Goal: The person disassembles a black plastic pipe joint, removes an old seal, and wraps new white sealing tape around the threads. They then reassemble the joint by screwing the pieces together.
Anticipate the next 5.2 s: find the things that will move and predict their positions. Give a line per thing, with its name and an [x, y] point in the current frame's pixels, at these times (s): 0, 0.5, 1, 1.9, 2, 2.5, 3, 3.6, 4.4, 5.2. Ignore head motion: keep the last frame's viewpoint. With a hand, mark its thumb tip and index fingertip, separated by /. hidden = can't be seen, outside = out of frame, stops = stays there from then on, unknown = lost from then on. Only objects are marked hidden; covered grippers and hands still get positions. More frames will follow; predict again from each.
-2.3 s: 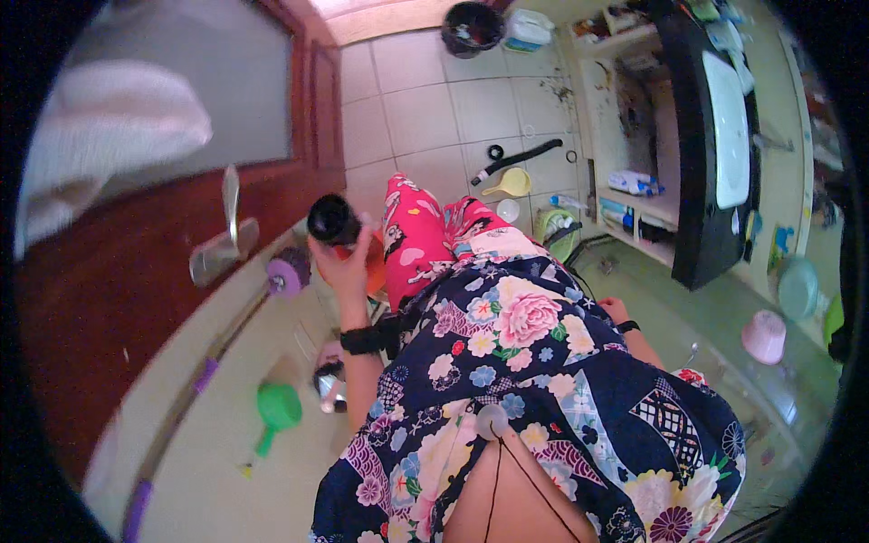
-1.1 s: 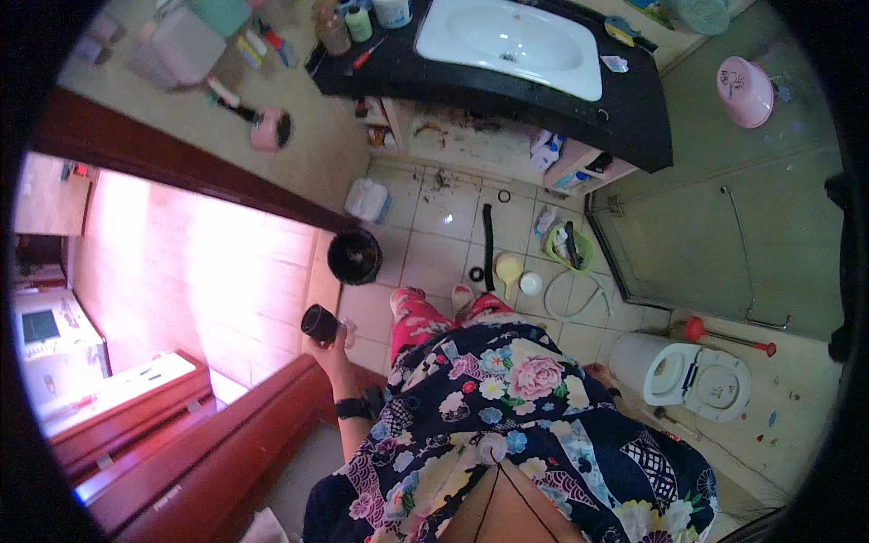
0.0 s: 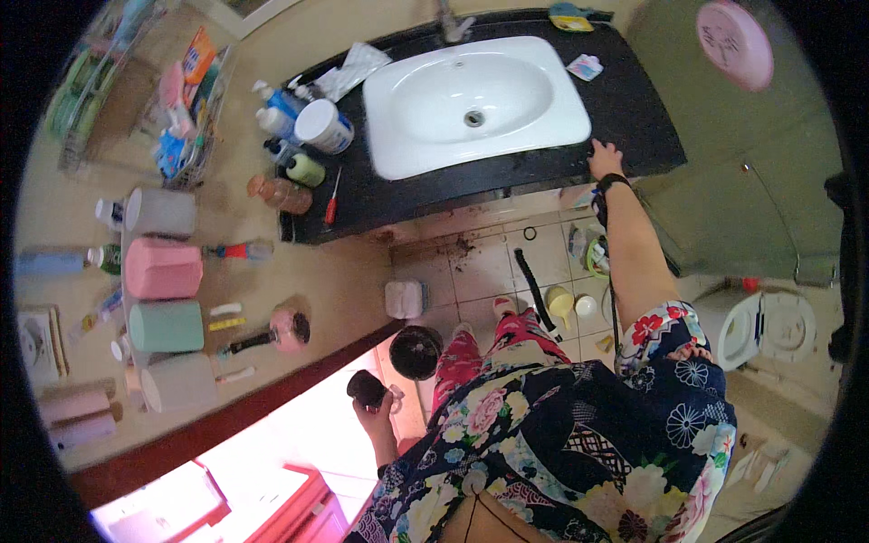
black and clear plastic drain pipe joint: [369, 391] [384, 346] [437, 345] [484, 362] [483, 369] [470, 390] [499, 381] [510, 327] [484, 297] [498, 311]
small black screw cap: hidden [439, 322] [456, 380] [497, 397] [501, 399] [488, 413] [516, 403] hidden hidden hidden
wide black flange nut: [542, 353] [542, 353] [542, 353] [542, 353] [542, 353] [542, 353] [542, 353] [542, 353] [524, 358] [492, 320]
left hand: [389, 394]/[367, 390] [390, 355]/[393, 339] [440, 352]/[450, 346] [494, 384]/[482, 361] [494, 389]/[482, 366] [480, 404]/[471, 389] [506, 406]/[496, 380] [514, 345]/[504, 321] [475, 308]/[479, 283] [496, 319]/[498, 295]
right hand: [588, 158]/[594, 140] [449, 326]/[452, 318] [470, 384]/[453, 364] [504, 396]/[504, 376] [503, 398]/[508, 388] [490, 412]/[495, 399] [521, 400]/[517, 393] [516, 343]/[514, 339] [525, 367]/[532, 342] [500, 333]/[501, 295]

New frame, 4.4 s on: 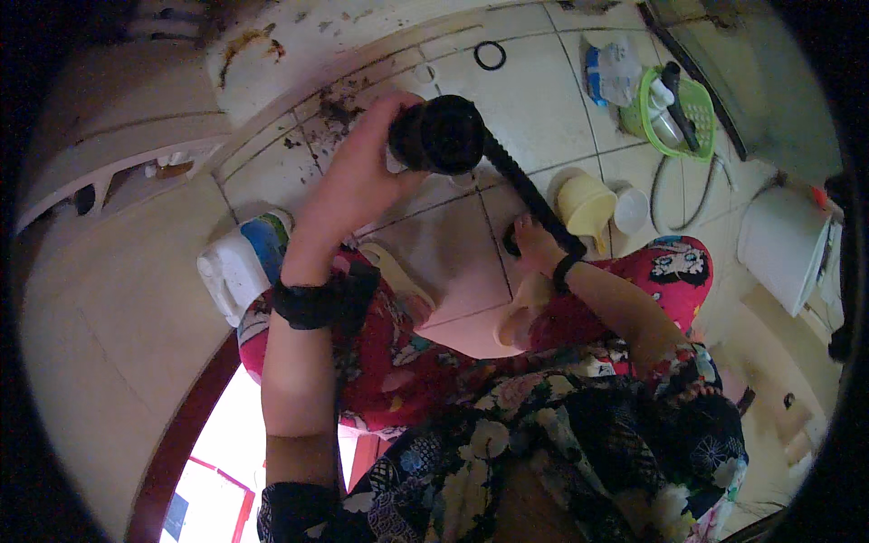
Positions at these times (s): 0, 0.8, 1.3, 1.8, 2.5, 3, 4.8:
black and clear plastic drain pipe joint: [437, 136] [487, 159] [418, 128] [418, 122] [417, 139] [452, 81] [480, 191]
small black screw cap: hidden hidden [481, 147] [490, 142] [496, 159] [500, 94] [513, 209]
wide black flange nut: [513, 240] [507, 183] [415, 117] [400, 109] [362, 141] outside hidden
left hand: [420, 166]/[417, 105] [477, 184]/[473, 122] [464, 167]/[438, 109] [453, 215]/[312, 94] [377, 183]/[356, 147] outside unknown
right hand: [515, 252]/[517, 212] [510, 216]/[505, 100] [483, 189]/[471, 73] [453, 182]/[449, 103] [465, 175]/[473, 116] [469, 117]/[483, 82] [483, 220]/[500, 202]

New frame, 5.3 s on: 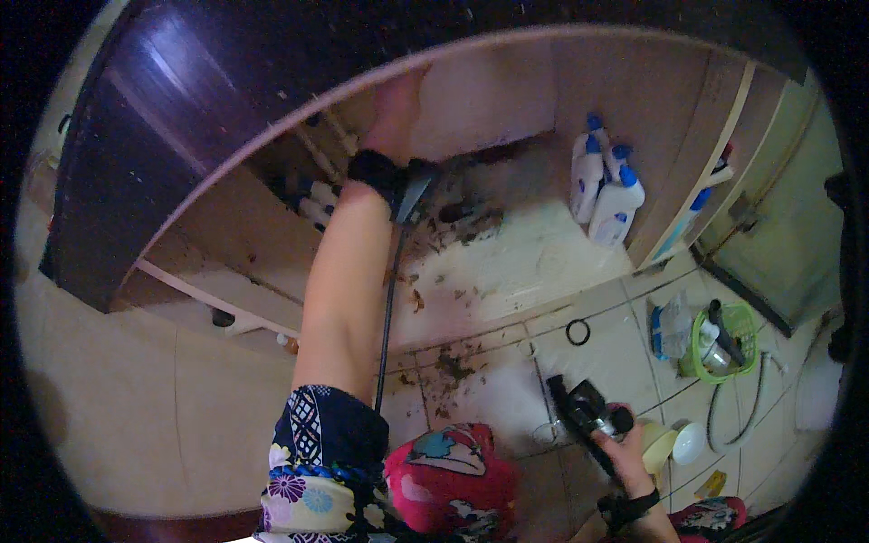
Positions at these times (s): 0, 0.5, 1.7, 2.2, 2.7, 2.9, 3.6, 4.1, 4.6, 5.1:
black and clear plastic drain pipe joint: [591, 409] hidden hidden hidden hidden hidden hidden hidden [711, 223] [659, 270]
small black screw cap: [621, 419] hidden hidden hidden hidden hidden hidden hidden hidden [685, 290]
wide black flange nut: hidden hidden hidden hidden hidden hidden hidden [576, 202] [632, 286] [655, 332]
left hand: [427, 53]/[394, 37] [433, 71]/[402, 60] [461, 140]/[436, 130] [469, 162]/[447, 152] [470, 158]/[450, 148] [471, 155]/[452, 146] [485, 155]/[469, 147] [551, 192]/[573, 190] [634, 311]/[627, 254] [650, 339]/[647, 292]

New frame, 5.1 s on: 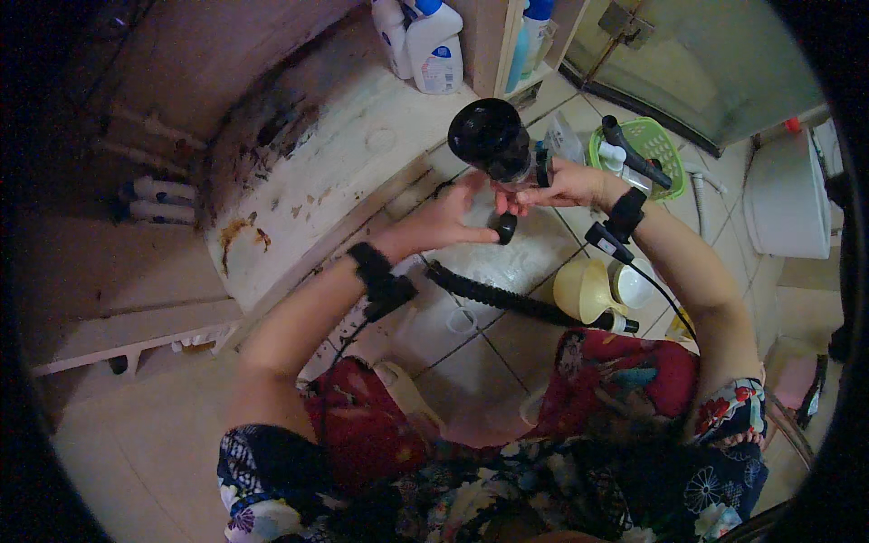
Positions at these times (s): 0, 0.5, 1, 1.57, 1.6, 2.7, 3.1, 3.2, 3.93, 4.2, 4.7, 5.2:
black and clear plastic drain pipe joint: [494, 141] [399, 151] [417, 355] [386, 304] [385, 304] [405, 274] [388, 268] [390, 271] [382, 263] [395, 255] [417, 246] [413, 250]
wide black flange nut: [505, 228] [515, 211] [523, 201] stops
white sealing ring: [397, 238] [397, 238] [397, 238] [388, 238] [388, 238] [402, 251] [495, 200] [493, 206] [433, 216] [423, 225] [426, 240] [425, 239]
black rubber gasket ring: [450, 198] [450, 198] [450, 198] [450, 198] [450, 198] [450, 198] [450, 198] [450, 198] [450, 223] [439, 220] [421, 242] [417, 238]
left hand: [496, 239]/[491, 171] [426, 198]/[399, 135] [426, 370]/[428, 345] [401, 327]/[386, 280] [399, 326]/[383, 279] [420, 299]/[394, 243] [405, 284]/[376, 246] [405, 287]/[378, 251] [402, 286]/[370, 237] [413, 279]/[384, 225] [434, 281]/[404, 215] [434, 277]/[394, 197]
right hand: [518, 203]/[499, 195] [497, 216]/[484, 193] [521, 270]/[519, 267] [417, 235]/[404, 228] [416, 234]/[403, 228] [445, 221]/[437, 213] [499, 187]/[498, 188] [495, 203]/[494, 201] [460, 193]/[450, 200] [447, 185]/[444, 194] [440, 213]/[431, 217] [433, 212]/[442, 222]

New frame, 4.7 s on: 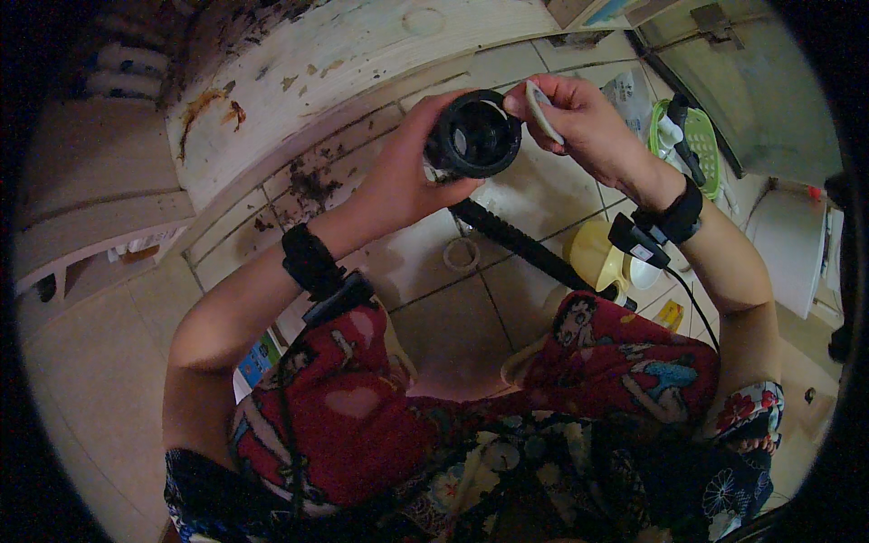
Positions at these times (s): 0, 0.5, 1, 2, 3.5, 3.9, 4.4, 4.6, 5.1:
black and clear plastic drain pipe joint: [471, 138] [472, 138] [465, 142] [462, 178] [458, 145] [456, 146] [455, 149] [465, 150] [474, 125]
small black screw cap: hidden hidden [475, 199] [489, 228] [484, 228] [479, 229] hidden hidden hidden
white sealing ring: [543, 114] [540, 113] [538, 123] [517, 131] [517, 184] [510, 193] [506, 206] [510, 212] [527, 198]
black rubber gasket ring: [481, 133] [480, 125] [472, 113] [461, 135] [423, 119] [416, 121] [417, 122] [431, 120] [423, 98]
left hand: [479, 188]/[466, 95] [487, 181]/[470, 65] [483, 178]/[469, 92] [474, 151]/[464, 124] [411, 84]/[454, 80] [411, 84]/[452, 86] [416, 87]/[459, 73] [428, 94]/[468, 67] [414, 90]/[451, 34]
right hand: [520, 103]/[501, 108] [511, 100]/[510, 118] [504, 111]/[502, 114] [493, 112]/[492, 129] [455, 196]/[466, 180] [449, 199]/[469, 169] [453, 206]/[477, 163] [459, 204]/[484, 158] [485, 178]/[506, 104]

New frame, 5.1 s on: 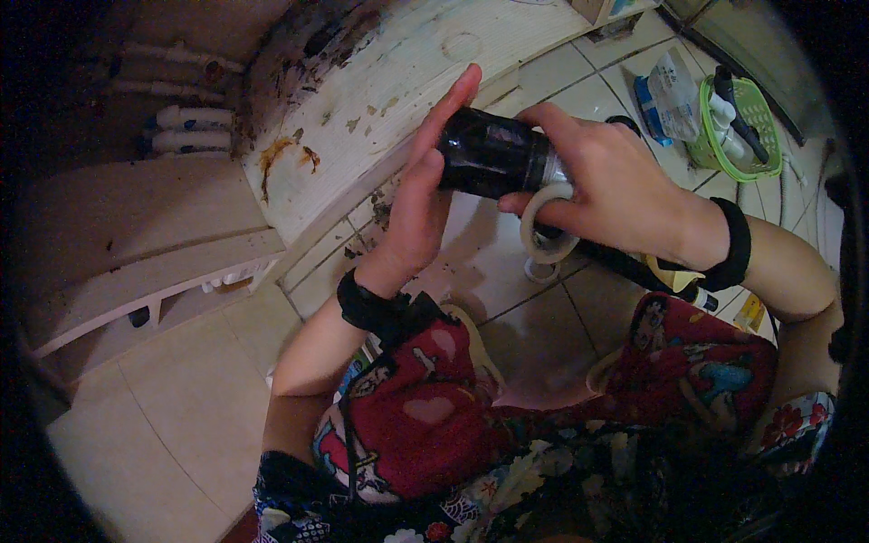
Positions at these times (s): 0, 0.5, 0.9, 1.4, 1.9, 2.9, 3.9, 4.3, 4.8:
black and clear plastic drain pipe joint: [501, 157] [528, 166] [514, 155] [527, 157] [511, 176] [523, 161] [514, 198] [509, 206] [506, 198]
small black screw cap: hidden hidden hidden [551, 237] [541, 236] [570, 222] [593, 239] [590, 251] [559, 260]
white sealing ring: [550, 223] [550, 230] [547, 211] [602, 192] [587, 187] [603, 162] [584, 171] [585, 177] [592, 190]
black rubber gasket ring: [449, 144] [482, 147] [506, 150] [512, 113] [506, 118] [497, 125] hidden hidden hidden
left hand: [429, 148]/[464, 74] [511, 187]/[513, 79] [548, 215]/[495, 54] [462, 145]/[524, 90] [494, 154]/[520, 100] [505, 160]/[518, 90] [473, 123]/[547, 120] [466, 141]/[549, 124] [471, 163]/[515, 74]
right hand: [525, 201]/[533, 127] [520, 209]/[520, 121] [519, 208]/[519, 119] [564, 164]/[509, 177] [529, 147]/[502, 194] [538, 107]/[516, 190] [533, 122]/[512, 228] [527, 141]/[522, 243] [501, 146]/[502, 206]

